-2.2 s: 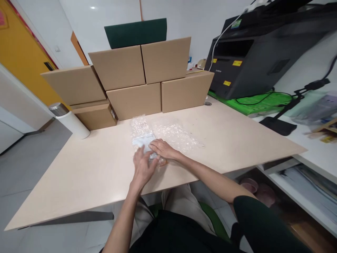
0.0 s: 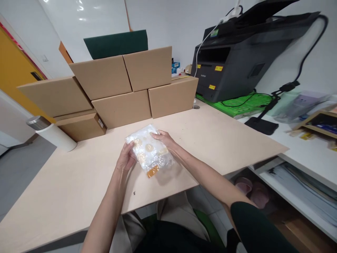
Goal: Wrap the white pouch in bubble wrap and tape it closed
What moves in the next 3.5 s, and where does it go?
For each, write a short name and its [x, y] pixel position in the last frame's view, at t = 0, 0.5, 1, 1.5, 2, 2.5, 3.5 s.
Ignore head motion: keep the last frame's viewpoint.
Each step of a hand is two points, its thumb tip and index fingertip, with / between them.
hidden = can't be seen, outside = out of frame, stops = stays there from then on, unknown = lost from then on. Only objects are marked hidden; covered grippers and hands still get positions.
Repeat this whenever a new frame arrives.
white pouch with yellow print: [147, 146] [145, 147] [147, 139] [147, 137] [144, 136] [147, 138] [150, 141]
clear bubble wrap sheet: [151, 151] [148, 153] [150, 143] [149, 142] [147, 141] [150, 144] [154, 147]
left hand: [134, 142]/[134, 138] [134, 144]/[127, 140] [147, 152]/[133, 140] [143, 148]/[142, 144] [141, 148]/[139, 146] [143, 148]/[141, 145] [151, 153]/[145, 143]
right hand: [150, 135]/[153, 135] [151, 151]/[151, 138] [154, 139]/[158, 133] [155, 138]/[158, 131] [156, 146]/[152, 133] [160, 128]/[156, 135] [154, 137]/[155, 131]

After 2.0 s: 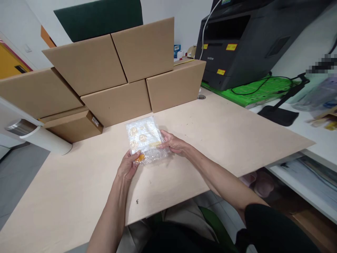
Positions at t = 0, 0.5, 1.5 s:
white pouch with yellow print: [144, 136] [147, 138] [152, 141]
clear bubble wrap sheet: [147, 142] [151, 145] [156, 146]
left hand: [142, 151]/[139, 148] [144, 151]/[141, 147] [152, 155]/[146, 143]
right hand: [158, 148]/[153, 132] [162, 125]/[157, 133] [156, 136]/[156, 129]

